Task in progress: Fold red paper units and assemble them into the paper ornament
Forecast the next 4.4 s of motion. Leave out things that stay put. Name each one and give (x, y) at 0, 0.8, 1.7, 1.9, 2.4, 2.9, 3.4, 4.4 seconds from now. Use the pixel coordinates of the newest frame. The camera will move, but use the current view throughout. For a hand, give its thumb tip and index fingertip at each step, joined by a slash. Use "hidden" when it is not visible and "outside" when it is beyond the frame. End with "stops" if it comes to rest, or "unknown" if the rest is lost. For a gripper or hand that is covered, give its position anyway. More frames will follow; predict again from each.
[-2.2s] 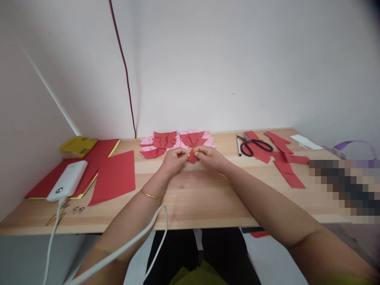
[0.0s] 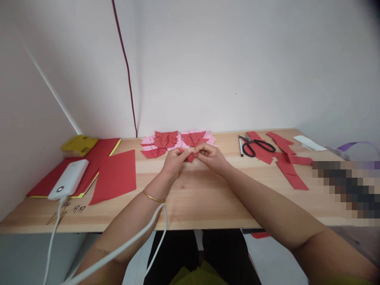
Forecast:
left hand: (192, 151)/(192, 156) (192, 151)/(193, 153) (191, 151)/(189, 155) (192, 152)/(191, 155) (195, 158)/(191, 147) (191, 154)/(189, 153) stops
right hand: (194, 155)/(196, 153) (196, 150)/(195, 150) (197, 149)/(194, 153) (198, 147)/(193, 153) (193, 154)/(194, 154) stops

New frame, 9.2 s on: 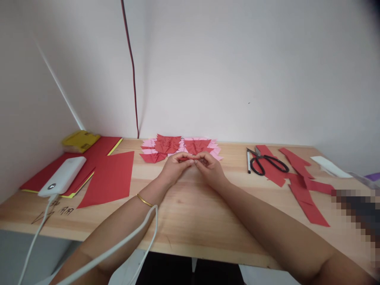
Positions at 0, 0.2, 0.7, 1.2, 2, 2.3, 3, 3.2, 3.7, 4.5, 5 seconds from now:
left hand: (194, 162)/(193, 159) (193, 161)/(192, 159) (192, 161)/(193, 161) (191, 162)/(195, 164) (193, 165)/(194, 167) (191, 162)/(191, 163) (191, 163)/(192, 165) (192, 163)/(193, 158) (193, 163)/(191, 160) (195, 162)/(191, 162) (193, 163)/(192, 166)

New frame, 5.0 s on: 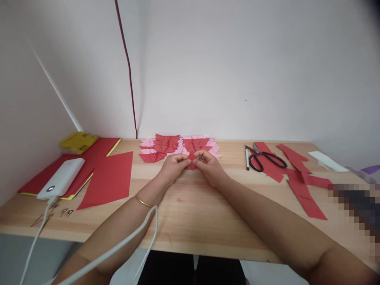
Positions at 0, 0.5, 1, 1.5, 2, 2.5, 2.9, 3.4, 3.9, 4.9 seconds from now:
right hand: (194, 161)/(195, 156) (196, 162)/(196, 161) (193, 162)/(193, 157) (195, 160)/(195, 161) (196, 156)/(197, 162) (195, 158)/(198, 163) (195, 159)/(196, 164) (195, 161)/(197, 165) (199, 155)/(195, 164) (194, 159)/(196, 163)

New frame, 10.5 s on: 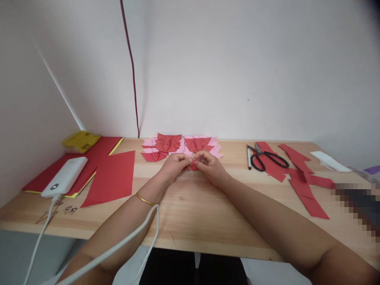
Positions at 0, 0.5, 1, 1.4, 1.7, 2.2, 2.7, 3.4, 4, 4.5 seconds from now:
right hand: (195, 163)/(195, 160) (198, 160)/(197, 158) (197, 157)/(196, 160) (196, 159)/(197, 161) (197, 162)/(198, 164) (206, 149)/(198, 154) (199, 153)/(197, 159) (195, 158)/(197, 164) stops

